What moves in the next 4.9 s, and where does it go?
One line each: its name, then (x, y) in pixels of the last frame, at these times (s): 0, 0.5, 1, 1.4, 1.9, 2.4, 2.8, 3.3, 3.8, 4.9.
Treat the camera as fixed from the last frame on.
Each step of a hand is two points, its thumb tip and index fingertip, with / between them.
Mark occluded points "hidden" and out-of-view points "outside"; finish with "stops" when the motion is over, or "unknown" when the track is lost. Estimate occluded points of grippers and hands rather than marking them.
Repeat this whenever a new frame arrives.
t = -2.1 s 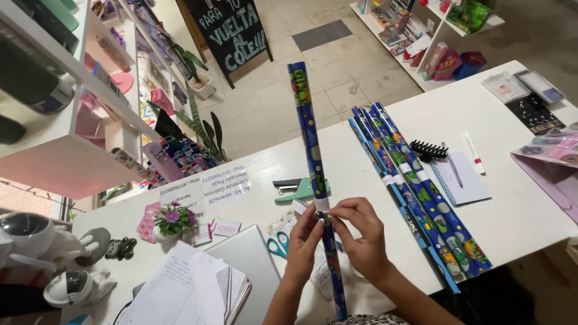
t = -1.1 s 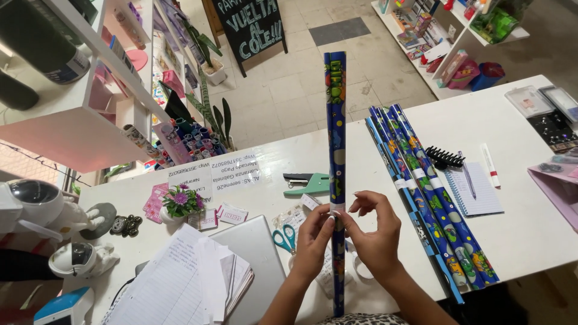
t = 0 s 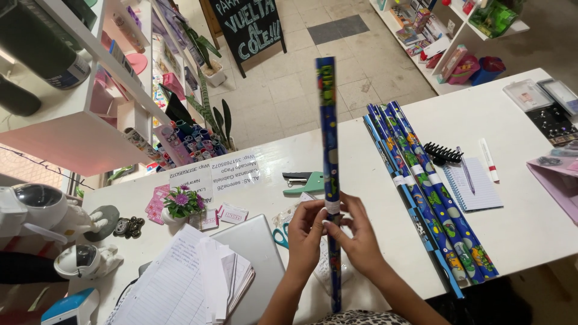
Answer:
dark blue cartoon wrapping paper roll: (332, 207) (321, 217) (346, 214) (406, 212) (392, 242) outside outside outside hidden hidden
left hand: (325, 211)/(326, 206) (315, 244)/(298, 228) (372, 249)/(375, 223) (426, 240)/(440, 215) (407, 254)/(415, 234) outside outside outside unknown
right hand: (327, 221)/(333, 192) (333, 238)/(330, 214) (375, 255)/(367, 225) (443, 245)/(433, 219) (423, 252)/(414, 238) outside/(391, 324) outside outside unknown

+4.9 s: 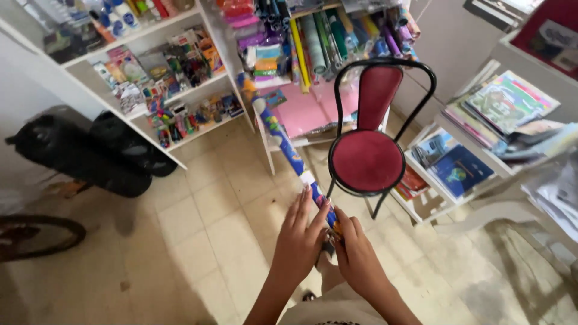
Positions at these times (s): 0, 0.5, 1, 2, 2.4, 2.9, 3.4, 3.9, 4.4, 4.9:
dark blue cartoon wrapping paper roll: (307, 178) (300, 59) outside outside outside outside outside hidden hidden hidden
left hand: (326, 226)/(329, 200) (311, 96)/(316, 71) (291, 28)/(295, 8) outside outside outside outside (332, 48)/(351, 41) (340, 219)/(360, 234) outside
right hand: (337, 239)/(336, 208) (317, 105)/(318, 76) (292, 43)/(297, 17) outside outside outside (309, 10)/outside (332, 65)/(351, 55) (334, 227)/(358, 242) outside

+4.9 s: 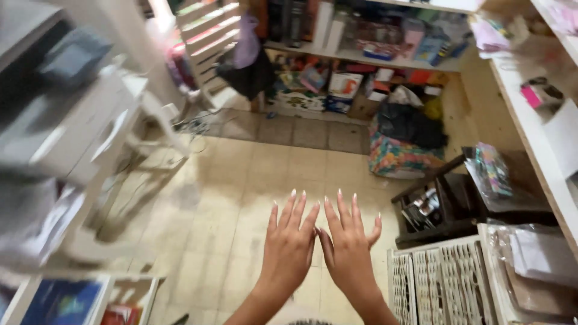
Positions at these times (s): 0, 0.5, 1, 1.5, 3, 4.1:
light blue and black wrapping paper roll: hidden outside outside outside outside (307, 45)
left hand: (315, 230)/(318, 206) (340, 91)/(350, 74) (379, 17)/outside outside outside (328, 14)/(325, 10)
right hand: (319, 230)/(324, 202) (344, 99)/(354, 84) (385, 31)/(390, 14) outside outside (337, 25)/(326, 18)

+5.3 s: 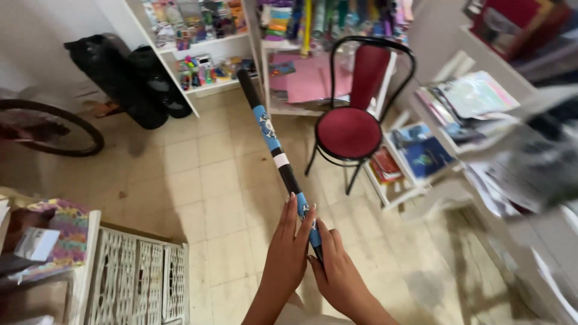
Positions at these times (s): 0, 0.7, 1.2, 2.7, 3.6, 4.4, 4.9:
light blue and black wrapping paper roll: (281, 161) outside outside outside hidden hidden hidden
left hand: (309, 232)/(313, 207) (288, 65)/(294, 52) outside outside (349, 19)/(364, 14) (342, 143)/(351, 154) (374, 238)/(377, 261)
right hand: (311, 257)/(317, 221) (289, 80)/(297, 65) (301, 3)/outside outside (348, 33)/(365, 22) (337, 147)/(347, 160) (367, 235)/(367, 262)

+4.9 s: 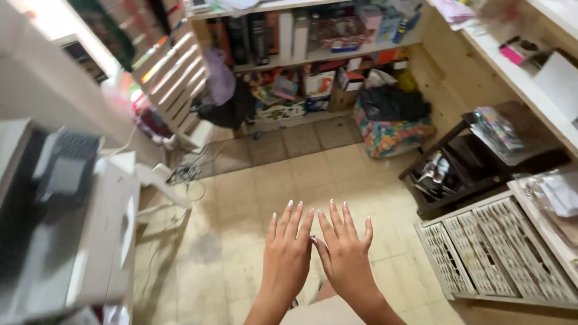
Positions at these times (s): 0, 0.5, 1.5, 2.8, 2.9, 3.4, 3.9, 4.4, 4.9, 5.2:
dark blue cartoon wrapping paper roll: hidden outside outside outside outside outside outside outside (270, 6) (275, 42)
left hand: (307, 236)/(312, 212) (338, 121)/(346, 101) outside outside outside outside outside outside outside (285, 18)/(275, 12)
right hand: (314, 240)/(318, 214) (342, 127)/(344, 107) (355, 3)/outside outside outside outside outside outside (292, 1)/outside (287, 28)/(275, 26)

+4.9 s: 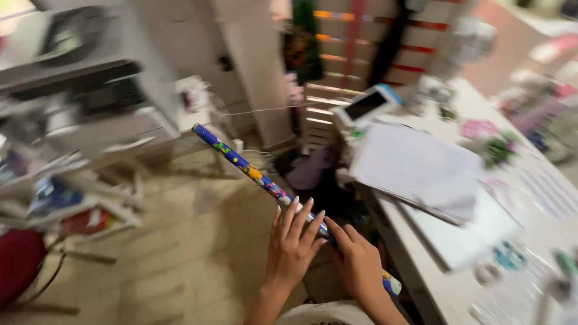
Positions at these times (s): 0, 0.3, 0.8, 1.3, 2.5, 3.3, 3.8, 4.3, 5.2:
dark blue cartoon wrapping paper roll: (297, 208) (191, 229) (64, 228) outside outside outside outside outside outside
left hand: (325, 235)/(323, 212) (230, 238)/(214, 220) (109, 216)/(90, 210) outside outside outside outside outside outside
right hand: (327, 245)/(327, 217) (243, 244)/(231, 224) (130, 222)/(121, 213) outside outside outside outside outside outside

